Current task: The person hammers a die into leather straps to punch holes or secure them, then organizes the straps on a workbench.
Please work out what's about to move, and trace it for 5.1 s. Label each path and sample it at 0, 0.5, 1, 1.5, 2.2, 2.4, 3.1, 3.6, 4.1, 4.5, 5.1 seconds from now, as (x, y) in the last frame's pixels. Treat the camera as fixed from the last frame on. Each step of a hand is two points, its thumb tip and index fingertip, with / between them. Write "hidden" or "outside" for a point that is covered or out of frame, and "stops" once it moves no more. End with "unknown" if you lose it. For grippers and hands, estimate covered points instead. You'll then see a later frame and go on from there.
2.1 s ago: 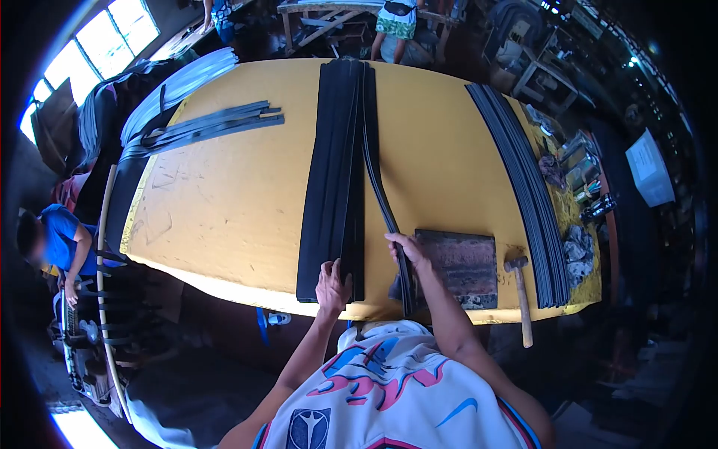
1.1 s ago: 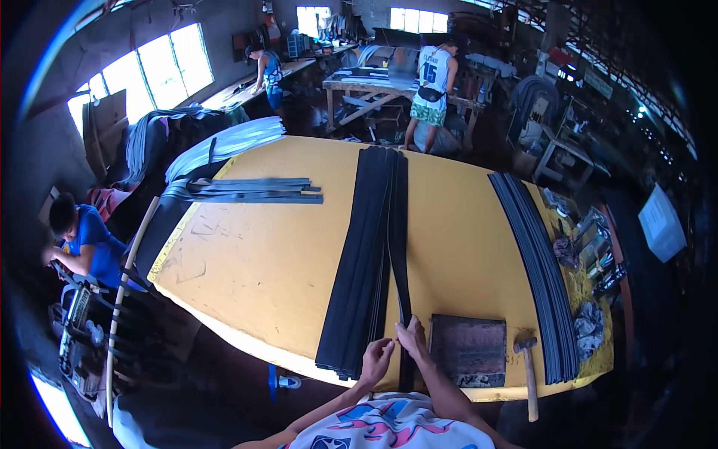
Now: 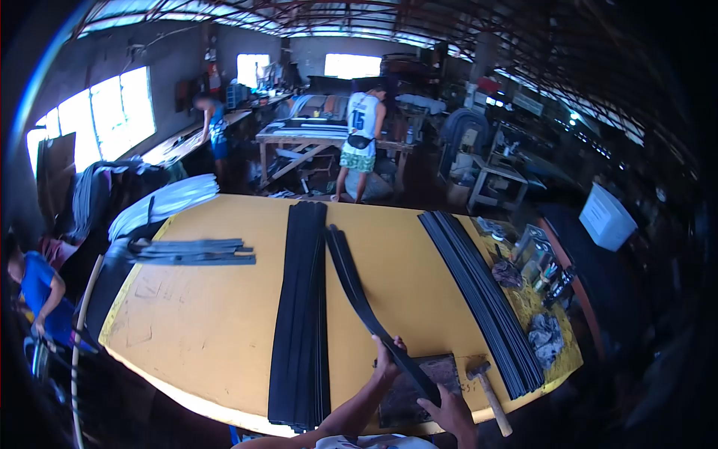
bunch of black leather straps: (368, 317) (428, 358) (437, 352) (418, 326) (419, 342) (421, 348) (412, 331) (411, 322) (401, 317) (395, 306) (395, 307)
left hand: (370, 334)/(394, 338) (381, 302)/(388, 306) (399, 271)/(412, 278) (400, 240)/(395, 251) (436, 367)/(448, 379) (439, 367)/(449, 371) (438, 377)/(444, 379) (430, 369)/(434, 372) (405, 355)/(417, 361) (398, 339)/(403, 345) (387, 342)/(388, 348)
right hand: (421, 402)/(437, 389) (516, 447)/(531, 420) outside outside/(458, 448) (437, 392)/(433, 393) (462, 415)/(453, 417) (460, 412)/(449, 413) (440, 383)/(435, 385) (411, 352)/(410, 349) (413, 342)/(414, 335) (423, 344)/(422, 341)

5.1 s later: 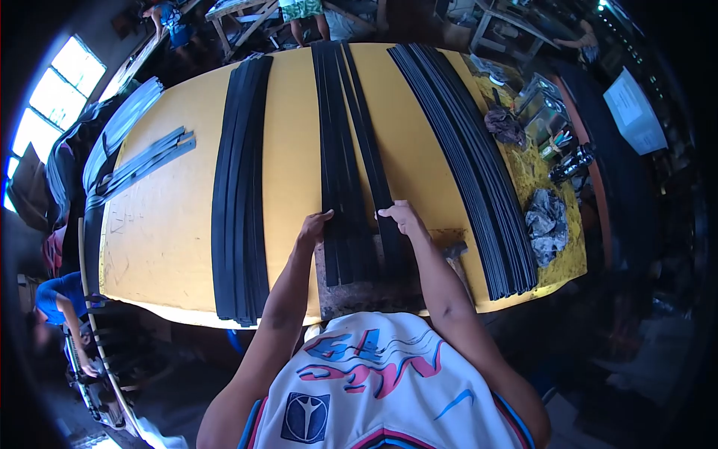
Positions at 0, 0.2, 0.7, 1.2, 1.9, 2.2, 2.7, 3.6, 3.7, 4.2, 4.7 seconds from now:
wooden-handled hammer: (458, 267) (458, 267) (458, 267) (458, 267) (458, 267) (458, 267) (458, 273) (432, 309) (406, 317) (370, 319) (370, 317)
small metal punch die: (302, 295) (302, 295) (302, 295) (302, 295) (302, 295) (302, 295) (302, 295) (291, 318) (288, 319) (306, 285) (323, 267)
left hand: (333, 208)/(337, 214) (335, 209)/(334, 215) (392, 285)/(387, 253) (365, 288)/(350, 249) (353, 285)/(347, 254) (354, 284)/(345, 251) (275, 292)/(271, 285) (288, 304)/(294, 309) (281, 300)/(290, 307) (303, 271)/(310, 270) (332, 276)/(329, 267)
right hand: (377, 210)/(378, 206) (379, 216)/(381, 213) (390, 214)/(400, 213) (381, 237)/(390, 218) (375, 278)/(373, 255) (410, 266)/(419, 247) (454, 285)/(472, 273) (423, 314)/(430, 323) (398, 324)/(403, 333) (359, 329)/(366, 339) (360, 327)/(373, 337)

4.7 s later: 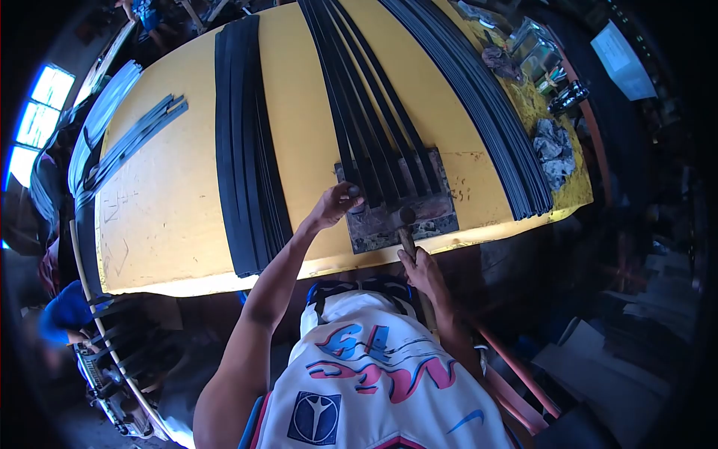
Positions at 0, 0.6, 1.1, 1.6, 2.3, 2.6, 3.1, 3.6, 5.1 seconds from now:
wooden-handled hammer: (408, 241) (410, 242) (410, 243) (399, 242) (390, 250) (429, 238) (433, 238) (433, 237) (432, 230)
small metal punch die: (353, 193) (353, 194) (353, 196) (356, 209) (355, 218) (366, 196) (378, 210) (375, 188) (385, 208)
left hand: (363, 200)/(358, 194) (362, 202)/(357, 195) (362, 205)/(360, 198) (362, 220)/(360, 200) (361, 226)/(360, 216) (374, 206)/(370, 199) (386, 218)/(380, 214) (383, 194)/(376, 189) (392, 223)/(386, 220)
right hand: (400, 253)/(412, 264) (402, 252)/(413, 265) (402, 254)/(413, 264) (391, 250)/(404, 258) (388, 258)/(399, 270) (419, 246)/(429, 259) (413, 261)/(429, 246) (418, 251)/(432, 253) (424, 239)/(430, 247)

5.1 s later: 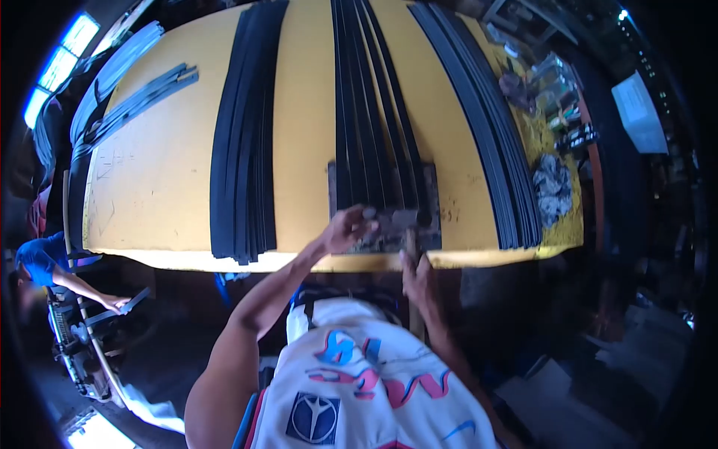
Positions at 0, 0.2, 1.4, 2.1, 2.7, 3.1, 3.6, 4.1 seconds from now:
wooden-handled hammer: (412, 246) (417, 244) (423, 238) (420, 247) (420, 248) (422, 247) (422, 247) (531, 203)
small metal punch die: (369, 216) (376, 195) (379, 203) (389, 209) (390, 189) stops
left hand: (374, 231)/(369, 227) (383, 204)/(380, 198) (382, 212)/(380, 198) (395, 221)/(391, 212) (398, 196)/(395, 190) (399, 195)/(396, 188) (400, 200)/(397, 190) (399, 202)/(396, 189)
right hand: (403, 253)/(408, 262) (409, 252)/(417, 265) (416, 248)/(423, 256) (413, 255)/(419, 264) (413, 255)/(425, 258) (416, 253)/(425, 262) (416, 253)/(426, 263) (508, 212)/(502, 206)

